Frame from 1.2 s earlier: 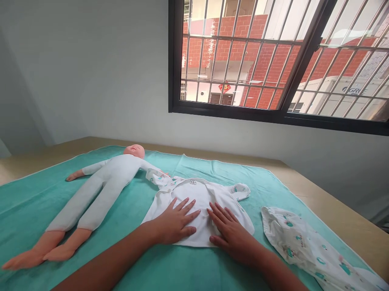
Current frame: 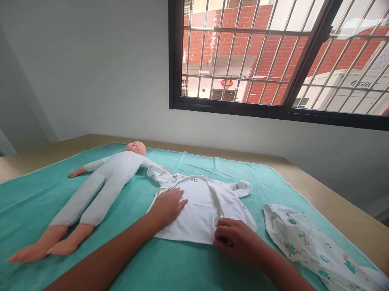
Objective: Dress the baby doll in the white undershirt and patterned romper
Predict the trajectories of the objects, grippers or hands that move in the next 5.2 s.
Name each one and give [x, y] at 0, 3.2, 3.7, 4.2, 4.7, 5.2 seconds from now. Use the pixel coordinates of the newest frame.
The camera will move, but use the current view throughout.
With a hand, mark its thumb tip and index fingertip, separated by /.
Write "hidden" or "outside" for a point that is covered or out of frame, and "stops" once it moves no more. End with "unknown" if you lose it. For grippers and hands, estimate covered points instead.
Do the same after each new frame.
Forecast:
baby doll with white cloth body: [115, 172] [211, 189] [204, 191] [198, 193] [196, 197] [190, 196]
white patterned baby shirt: [200, 208] [172, 206] [172, 206] [172, 206] [172, 206] [163, 208]
right hand: [218, 242]/[223, 248] [219, 160]/[214, 162] unknown

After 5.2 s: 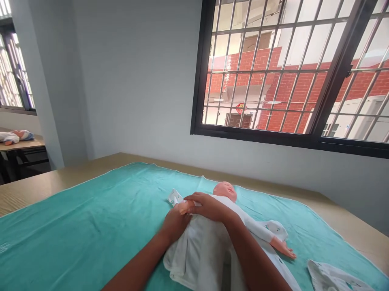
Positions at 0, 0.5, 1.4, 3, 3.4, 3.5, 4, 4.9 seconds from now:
baby doll with white cloth body: [218, 236] [221, 241] [219, 236] [220, 256] [219, 257] [220, 257] [220, 248] [218, 251]
white patterned baby shirt: [188, 247] [190, 245] [194, 238] [199, 238] [199, 238] [199, 238] [201, 231] [239, 256]
left hand: [195, 219]/[197, 206] [187, 203]/[185, 207] [198, 207]/[198, 202] [214, 265]/[232, 238] [182, 201]/[182, 202] [181, 208]/[181, 211] [202, 198]/[198, 208] [233, 230]/[236, 231]
right hand: [190, 210]/[185, 201] [188, 212]/[192, 212] [197, 208]/[193, 199] [216, 204]/[210, 205] [216, 204]/[212, 205] [216, 205]/[211, 206] [220, 203]/[215, 200] [255, 234]/[253, 235]

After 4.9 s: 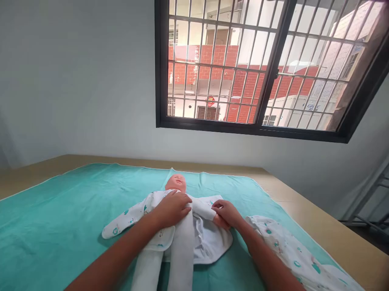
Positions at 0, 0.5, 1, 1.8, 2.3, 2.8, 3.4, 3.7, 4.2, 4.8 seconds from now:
baby doll with white cloth body: [179, 231] [174, 217] [172, 228] [168, 230] stops
white patterned baby shirt: [201, 230] [200, 242] [208, 223] [193, 203] [181, 221] [178, 212] [171, 213] [169, 212] [168, 212] [173, 212]
left hand: [191, 210]/[194, 210] [223, 232]/[223, 219] [212, 210]/[204, 207] unknown
right hand: [213, 209]/[212, 210] [212, 212]/[215, 212] [234, 194]/[232, 199] [187, 231]/[181, 215] [176, 254]/[162, 257] [177, 248]/[168, 235] [179, 247]/[165, 236] [179, 246]/[166, 239] [178, 248]/[165, 240] [210, 215]/[206, 200]

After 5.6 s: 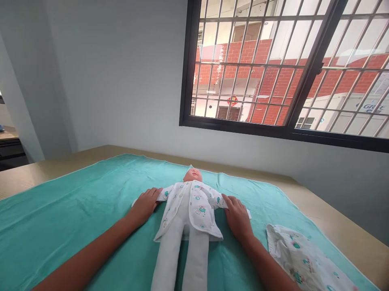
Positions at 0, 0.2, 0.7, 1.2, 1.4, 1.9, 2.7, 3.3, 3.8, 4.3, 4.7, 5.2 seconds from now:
baby doll with white cloth body: [185, 217] [193, 212] [201, 204] [203, 173] stops
white patterned baby shirt: [191, 204] [198, 202] [204, 198] stops
white patterned baby pants: [307, 263] [307, 263] [307, 263] [307, 263] [307, 263] [307, 263] outside [186, 226] [196, 231] [199, 222] [195, 221] [199, 228]
left hand: [156, 200]/[164, 189] [163, 196]/[171, 186] [172, 195]/[177, 185] [173, 197]/[180, 186] [174, 196]/[180, 186] [175, 200]/[180, 191] [185, 210]/[192, 205] [177, 156]/[178, 167] [202, 205]/[202, 207] [207, 197]/[211, 200] [207, 181]/[208, 188] [211, 200]/[218, 198]
right hand: [230, 207]/[223, 195] [235, 206]/[229, 194] [239, 207]/[233, 195] [243, 220]/[243, 203] [253, 255]/[250, 232] outside [293, 224]/[298, 235] [217, 262]/[219, 242] [225, 157]/[214, 166] [233, 175]/[221, 179] [212, 242]/[204, 221] [225, 189]/[208, 193]

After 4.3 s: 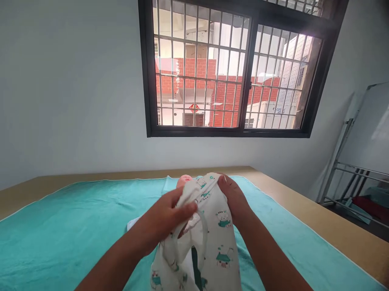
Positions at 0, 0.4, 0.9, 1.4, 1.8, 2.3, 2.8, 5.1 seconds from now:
white patterned baby pants: [201, 234] [197, 233] [200, 238] [194, 234] [196, 237] [190, 239] [184, 239] hidden
left hand: [202, 206]/[205, 207] [196, 190]/[198, 196] [202, 208]/[207, 203] [198, 202]/[204, 202] [204, 215]/[208, 214] [196, 196]/[206, 202] [196, 203]/[199, 196] unknown
right hand: [218, 178]/[208, 185] [214, 249]/[199, 231] [212, 193]/[196, 201] [212, 196]/[195, 199] [212, 196]/[198, 197] [208, 213]/[196, 214] [205, 218]/[190, 214] unknown

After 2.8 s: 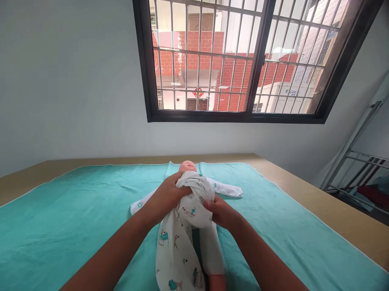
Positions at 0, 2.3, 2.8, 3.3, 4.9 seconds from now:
baby doll with white cloth body: [188, 168] hidden [188, 201] [189, 200] [189, 198]
white patterned baby pants: [182, 225] hidden hidden [238, 271] [208, 255]

